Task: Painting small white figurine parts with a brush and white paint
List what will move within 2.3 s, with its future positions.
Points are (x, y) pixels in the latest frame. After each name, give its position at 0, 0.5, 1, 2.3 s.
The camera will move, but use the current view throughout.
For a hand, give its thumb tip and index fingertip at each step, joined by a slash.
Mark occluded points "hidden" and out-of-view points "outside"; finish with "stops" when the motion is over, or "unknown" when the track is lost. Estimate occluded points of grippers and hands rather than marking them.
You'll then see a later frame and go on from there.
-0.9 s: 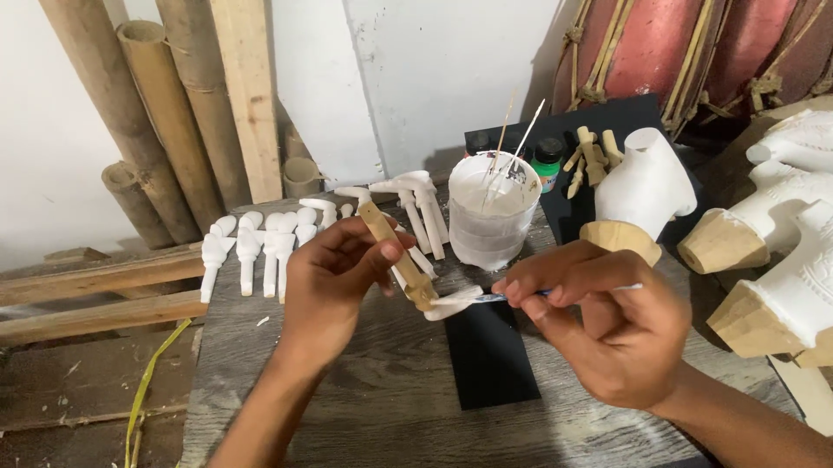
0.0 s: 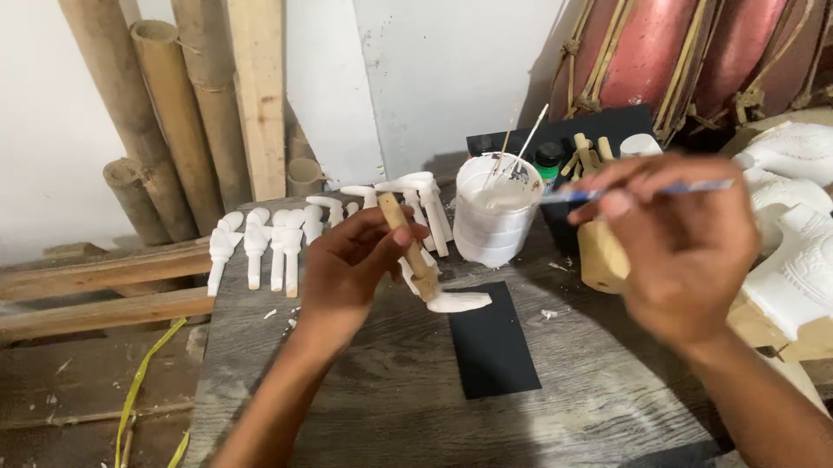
blue-handled paintbrush: (625, 192) (499, 174) (580, 124) (495, 180)
left hand: (407, 232)/(415, 215) (410, 239)/(413, 224) (404, 231)/(407, 218) (407, 237)/(414, 233)
right hand: (610, 193)/(636, 186) (501, 200)/(494, 186) (570, 133)/(577, 109) (505, 197)/(490, 203)

